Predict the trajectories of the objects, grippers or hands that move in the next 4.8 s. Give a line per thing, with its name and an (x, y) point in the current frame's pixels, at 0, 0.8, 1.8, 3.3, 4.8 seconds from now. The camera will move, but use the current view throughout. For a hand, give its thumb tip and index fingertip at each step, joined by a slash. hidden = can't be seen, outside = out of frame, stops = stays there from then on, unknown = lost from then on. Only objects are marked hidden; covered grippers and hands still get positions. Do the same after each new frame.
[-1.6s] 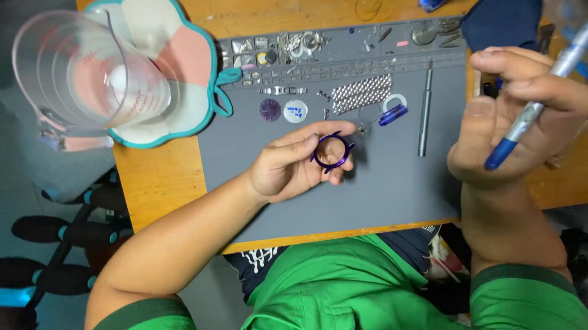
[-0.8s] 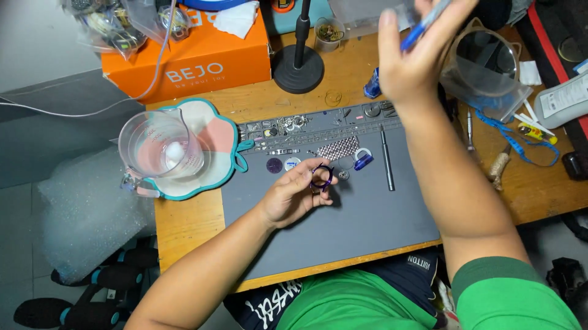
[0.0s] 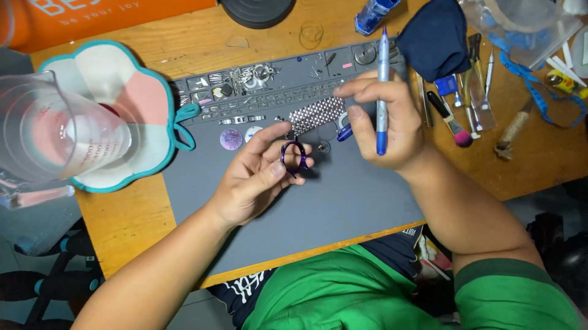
blue and silver marker pen: (382, 92) (364, 107) (364, 108) (373, 105) (339, 117)
purple watch case: (294, 157) (310, 173) (309, 177) (309, 170) (302, 180)
left hand: (280, 170)/(288, 128) (316, 188)/(317, 155) (312, 194)/(317, 152) (313, 187)/(306, 147) (307, 156)/(312, 139)
right hand: (352, 108)/(358, 103) (345, 145)/(358, 119) (342, 137)/(347, 114) (347, 136)/(353, 108) (332, 142)/(331, 131)

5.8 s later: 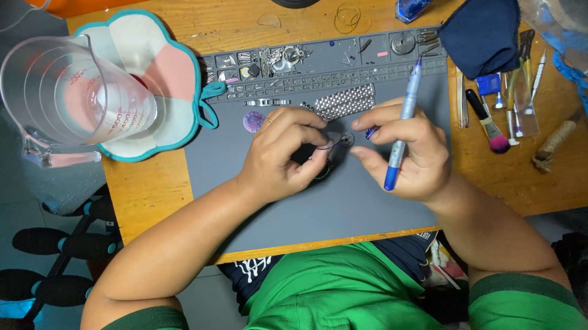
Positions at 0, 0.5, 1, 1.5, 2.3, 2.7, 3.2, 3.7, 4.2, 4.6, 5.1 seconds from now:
blue and silver marker pen: (404, 124) (414, 119) (435, 143) (431, 146) (415, 165) (414, 166) (419, 170) (414, 172) (417, 173) (413, 171) (434, 160)
clear round watch glass with purple rim: (327, 140) (324, 129) (319, 130) (331, 151) (328, 147) (328, 146) (329, 146) (329, 144) (329, 145) (329, 143) (321, 144)
left hand: (328, 145)/(326, 144) (317, 143)/(324, 127) (317, 130)/(326, 126) (330, 152)/(337, 149) (324, 147)/(332, 146) (323, 145)/(333, 143) (325, 146)/(333, 147) (323, 146)/(334, 143) (323, 145)/(333, 144) (323, 144)/(333, 142) (320, 148)/(321, 140)
right hand: (354, 145)/(373, 142) (375, 136)/(383, 129) (397, 139)/(396, 113) (395, 151)/(390, 132) (379, 165)/(373, 148) (377, 165)/(371, 148) (379, 168)/(372, 157) (377, 170)/(369, 156) (380, 172)/(371, 156) (375, 173)/(368, 157) (395, 163)/(393, 146)

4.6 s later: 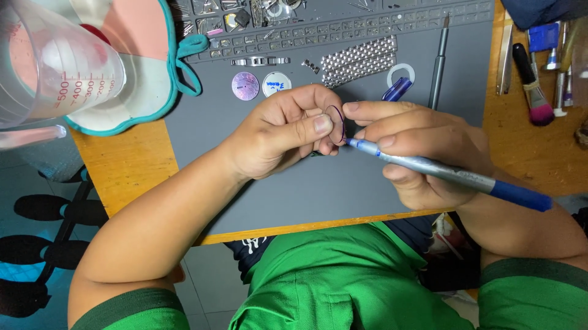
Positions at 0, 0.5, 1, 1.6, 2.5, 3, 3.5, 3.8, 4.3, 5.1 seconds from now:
blue and silver marker pen: (447, 171) (478, 157) (471, 153) (454, 157) (449, 176) (449, 176) (480, 157) (479, 160) (476, 152) (445, 168)
clear round watch glass with purple rim: (334, 124) (324, 124) (332, 131) (330, 128) (330, 129) (332, 130) (319, 118) (323, 120) (330, 128) (325, 133)
left hand: (326, 125)/(339, 121) (322, 129)/(324, 118) (327, 134)/(336, 126) (323, 127)/(334, 125) (324, 131)/(336, 126) (324, 131)/(337, 126) (319, 123)/(322, 117) (323, 129)/(324, 116) (327, 135)/(326, 126) (321, 138)/(331, 129)
right hand: (393, 170)/(385, 148) (421, 157)/(420, 133) (421, 152)/(418, 128) (406, 154)/(398, 135) (397, 172)/(385, 149) (398, 171)/(386, 151) (424, 156)/(415, 135) (422, 157)/(416, 135) (425, 151)/(416, 128) (404, 168)/(390, 146)

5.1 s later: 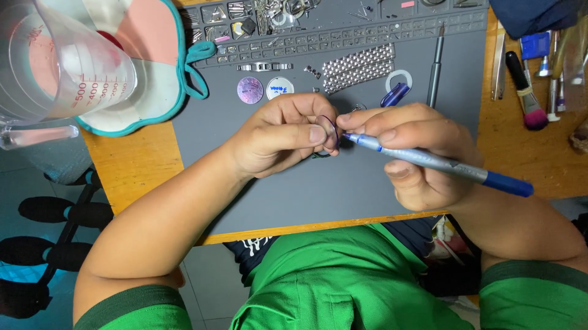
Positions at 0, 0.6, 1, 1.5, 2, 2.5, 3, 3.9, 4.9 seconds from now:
blue and silver marker pen: (436, 162) (440, 171) (436, 170) (433, 171) (457, 153) (433, 148) (437, 159) (432, 166) (457, 159)
clear round watch glass with purple rim: (325, 132) (328, 134) (328, 133) (326, 128) (324, 116) (324, 125) (325, 128) (326, 126) (329, 140)
left hand: (321, 137)/(331, 129) (322, 137)/(331, 132) (322, 136)/(332, 130) (319, 132)/(328, 128) (323, 126)/(328, 116) (321, 132)/(329, 124) (322, 132)/(330, 124) (321, 131)/(331, 123) (328, 149)/(338, 142)
right hand: (399, 162)/(386, 142) (393, 170)/(378, 150) (390, 169)/(380, 148) (386, 171)/(376, 151) (404, 151)/(400, 128) (393, 145)/(383, 128) (391, 159)/(379, 139) (382, 163)/(375, 144) (411, 161)/(404, 136)

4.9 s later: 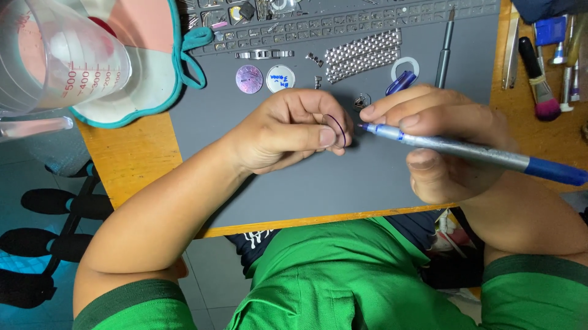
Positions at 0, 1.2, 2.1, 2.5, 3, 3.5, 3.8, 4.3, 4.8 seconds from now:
blue and silver marker pen: (470, 151) (452, 159) (448, 167) (441, 167) (446, 170) (475, 166) (466, 149) (450, 152) (451, 165)
clear round watch glass with purple rim: (333, 131) (332, 127) (332, 124) (331, 121) (328, 118) (336, 124) (334, 124) stops
left hand: (331, 140)/(342, 132) (329, 133)/(339, 125) (327, 129)/(337, 122) (325, 126)/(336, 117) (324, 123)/(331, 116) (334, 135)/(349, 109) (332, 132)/(340, 122) (328, 127)/(336, 118) (328, 126)/(336, 117)
right hand: (420, 152)/(413, 126) (399, 159)/(386, 139) (395, 165)/(383, 143) (389, 164)/(384, 145) (396, 166)/(387, 145) (419, 160)/(416, 135) (415, 150)/(410, 126) (402, 148)/(391, 128) (395, 159)/(385, 140)

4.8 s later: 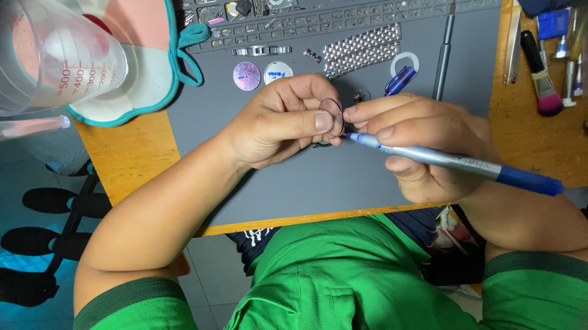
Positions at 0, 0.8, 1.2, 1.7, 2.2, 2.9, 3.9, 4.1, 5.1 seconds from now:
blue and silver marker pen: (452, 161) (470, 148) (473, 146) (462, 142) (456, 142) (457, 149) (502, 117) (495, 137) (451, 146)
clear round watch glass with purple rim: (331, 117) (324, 105) (329, 111) (325, 114) (330, 120) (331, 119) (334, 116) (328, 111) (325, 115)
left hand: (327, 122)/(335, 113) (323, 108)/(321, 104) (328, 120)/(328, 107) (325, 118)/(328, 110) (325, 123)/(328, 118) (326, 124)/(330, 118) (330, 128)/(336, 111) (326, 123)/(339, 105) (323, 121)/(331, 114)
right hand: (394, 155)/(384, 136) (422, 143)/(418, 121) (422, 140)/(416, 117) (417, 148)/(398, 112) (407, 141)/(395, 114) (400, 142)/(387, 126) (453, 125)/(436, 96) (440, 132)/(432, 109) (396, 144)/(382, 122)

